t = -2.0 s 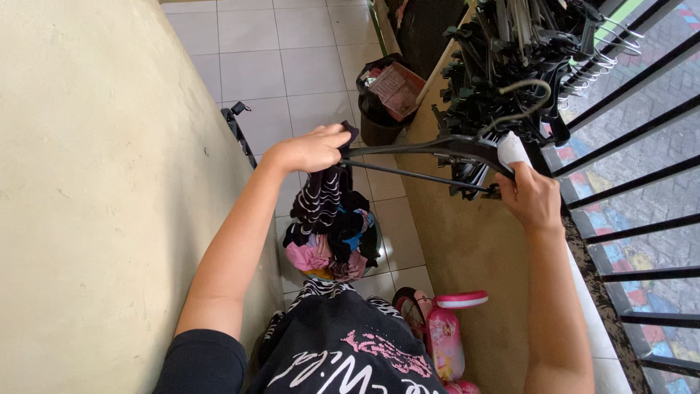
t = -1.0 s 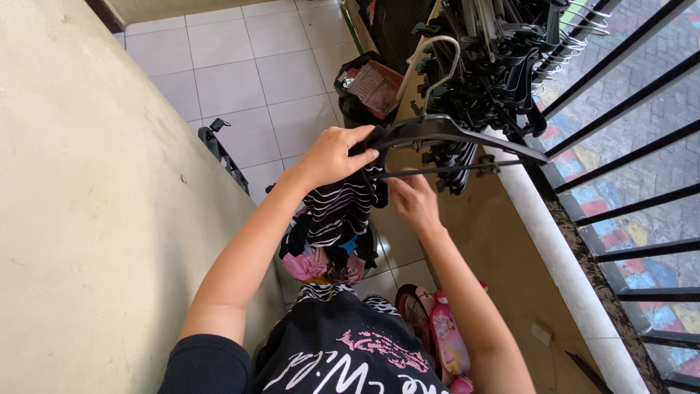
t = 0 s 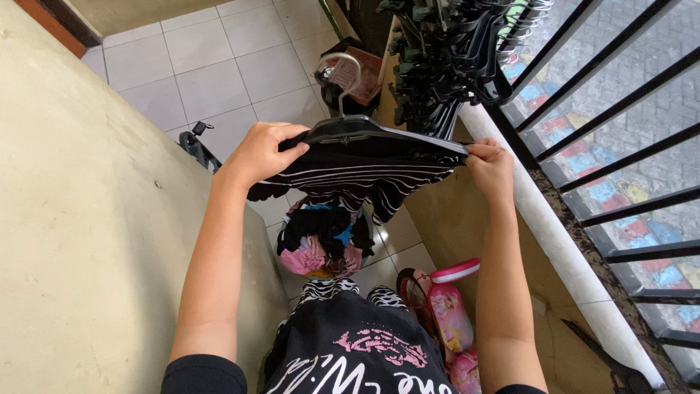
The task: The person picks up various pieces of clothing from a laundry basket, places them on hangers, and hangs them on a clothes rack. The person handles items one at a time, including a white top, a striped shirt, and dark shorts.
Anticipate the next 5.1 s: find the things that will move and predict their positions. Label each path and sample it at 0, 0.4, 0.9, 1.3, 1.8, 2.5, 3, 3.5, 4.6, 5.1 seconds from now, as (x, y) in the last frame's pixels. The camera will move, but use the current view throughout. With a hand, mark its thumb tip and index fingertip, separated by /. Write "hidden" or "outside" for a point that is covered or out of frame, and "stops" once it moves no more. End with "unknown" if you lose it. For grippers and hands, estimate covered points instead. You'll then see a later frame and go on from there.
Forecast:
black shirt with white stripes: (355, 177) (376, 190) (398, 209) (436, 222) (509, 255) outside outside outside hidden hidden
black plastic clip hanger: (352, 129) (402, 136) (426, 162) (501, 185) (574, 234) outside outside hidden hidden hidden
left hand: (308, 148)/(312, 131) (356, 157)/(358, 141) (379, 174)/(378, 154) (366, 154)/(350, 151) (491, 190)/(500, 176) (632, 366)/(660, 368) outside outside unknown
right hand: (471, 157)/(467, 147) (439, 171)/(440, 166) (492, 186)/(493, 182) (557, 228)/(559, 226) (610, 308)/(610, 306) outside outside outside unknown

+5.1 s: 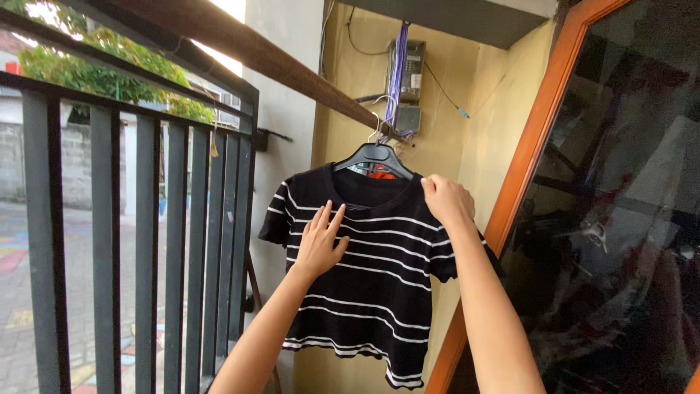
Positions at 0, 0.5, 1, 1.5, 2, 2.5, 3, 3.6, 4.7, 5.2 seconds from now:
black shirt with white stripes: (364, 268) (351, 272) (368, 269) (375, 286) (375, 286) (375, 286) hidden hidden hidden hidden
black plastic clip hanger: (374, 154) (358, 162) (365, 164) (381, 177) (381, 177) hidden hidden hidden hidden hidden
left hand: (347, 237)/(342, 204) (335, 247)/(327, 214) (341, 254)/(333, 220) (353, 319)/(339, 279) outside outside unknown
right hand: (425, 179)/(429, 187) (404, 183)/(409, 190) (418, 204)/(424, 189) (422, 281)/(427, 257) outside outside unknown

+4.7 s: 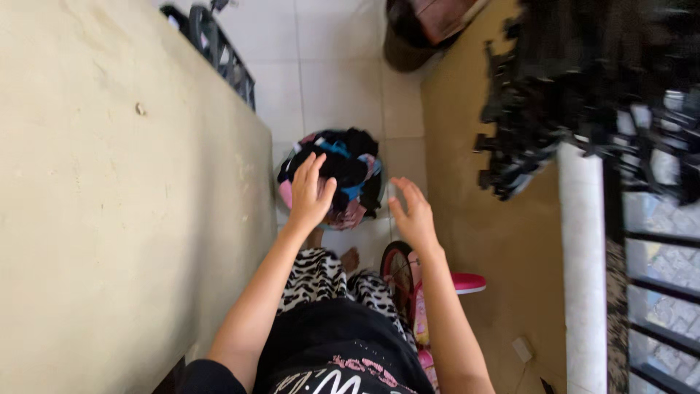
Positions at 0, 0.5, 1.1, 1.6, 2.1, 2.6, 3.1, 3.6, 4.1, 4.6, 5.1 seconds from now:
black drawstring shorts: (328, 167) (328, 167) (328, 167) (328, 167) (312, 173) (321, 152) (305, 144) (289, 155) (296, 152) (330, 149) (349, 158)
small black garment: hidden (342, 153) (342, 153) (357, 193) (344, 197) (344, 197) hidden hidden hidden hidden hidden
left hand: (333, 180)/(322, 156) (299, 165)/(290, 148) (305, 206)/(298, 193) (316, 206)/(311, 189) (323, 193)/(323, 180) (308, 177)/(308, 174) (274, 173)/(276, 171) (284, 190)/(288, 193) (251, 153)/(278, 149) (323, 149)/(322, 135) (332, 140)/(325, 138)
right hand: (392, 198)/(395, 179) (376, 175)/(381, 164) (361, 198)/(374, 174) (383, 218)/(388, 210) (342, 186)/(360, 165) (366, 193)/(377, 180) (350, 196)/(355, 177) (309, 164)/(304, 167) (330, 180)/(323, 174) (364, 153)/(374, 135) (380, 152)/(376, 143)

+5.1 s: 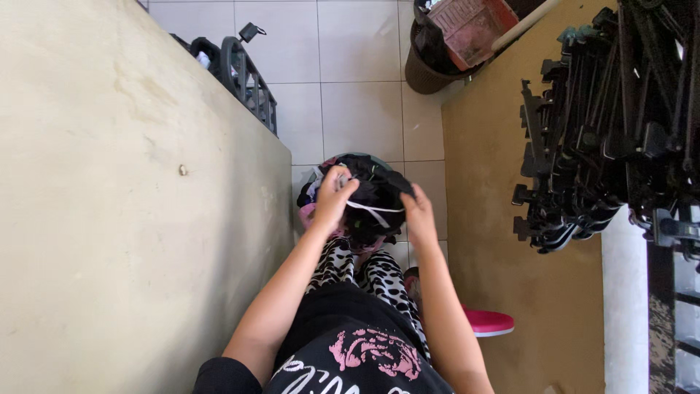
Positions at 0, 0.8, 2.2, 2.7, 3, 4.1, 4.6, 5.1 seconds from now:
black drawstring shorts: (374, 202) (411, 205) (563, 170) (575, 201) (499, 215) (292, 227) (361, 253) (361, 233)
black plastic clip hanger: hidden hidden outside outside outside (402, 142) (445, 178) (462, 164)
left hand: (358, 182)/(350, 179) (374, 168)/(384, 153) outside outside (680, 52)/(698, 34) (282, 150)/(282, 172) (356, 201)/(352, 198) (355, 175)/(349, 184)
right hand: (402, 194)/(398, 184) (465, 204)/(466, 187) outside outside outside (449, 194)/(472, 156) (398, 168)/(357, 161) (492, 175)/(488, 165)

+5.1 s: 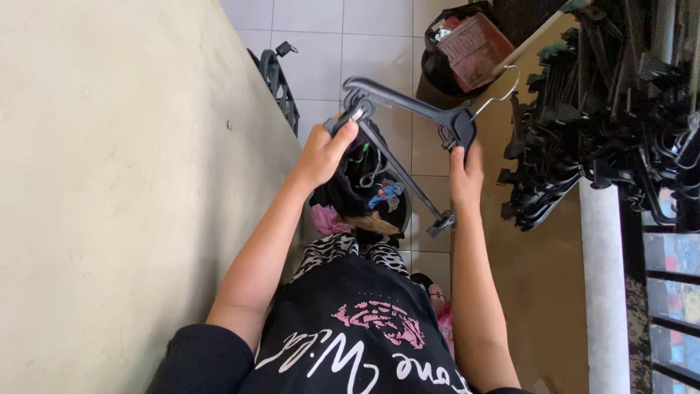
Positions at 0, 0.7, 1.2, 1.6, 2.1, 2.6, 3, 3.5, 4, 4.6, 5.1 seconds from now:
black drawstring shorts: (355, 175) (314, 146) (315, 156) (340, 173) (342, 169) (324, 168) (345, 159) (356, 154) (346, 160) (345, 164) (358, 165)
black plastic clip hanger: (437, 129) (410, 143) (410, 144) (419, 125) (430, 110) (351, 107) (349, 113) (364, 117) (370, 135) (380, 136) (387, 135)
left hand: (353, 125)/(349, 139) (324, 109)/(317, 84) (323, 107)/(321, 86) (363, 136)/(361, 113) (360, 133)/(353, 115) (290, 129)/(282, 112) (292, 129)/(286, 113) (309, 129)/(306, 113) (330, 140)/(327, 127) (341, 140)/(341, 127) (359, 139)/(357, 125)
right hand: (464, 145)/(463, 140) (431, 154)/(435, 153) (428, 150)/(440, 154) (424, 123)/(446, 124) (362, 168)/(366, 158) (410, 157)/(399, 148) (474, 132)/(461, 123) (488, 124)/(478, 118) (510, 96)/(492, 100) (469, 98)/(447, 81) (416, 117)/(418, 87)

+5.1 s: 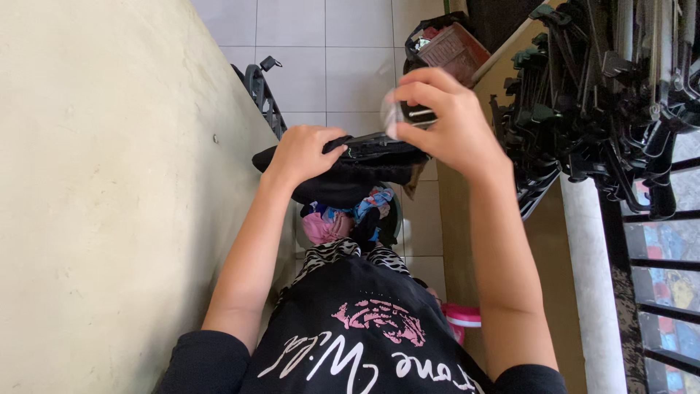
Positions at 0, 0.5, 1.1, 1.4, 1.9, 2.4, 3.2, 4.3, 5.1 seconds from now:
black drawstring shorts: (345, 173) (349, 159) (345, 156) (347, 158) (378, 194) (443, 260) outside outside outside
black plastic clip hanger: (372, 142) (370, 112) (363, 124) (350, 128) (381, 135) (486, 211) outside outside outside
left hand: (345, 147)/(343, 134) (315, 128)/(310, 113) (299, 139)/(296, 125) (299, 137)/(291, 128) (345, 140)/(324, 124) (441, 188)/(434, 174) outside outside outside
right hand: (398, 123)/(398, 95) (456, 135)/(475, 114) (460, 115)/(453, 105) (437, 140)/(431, 121) (458, 195)/(460, 191) (525, 310)/(528, 308) outside outside outside

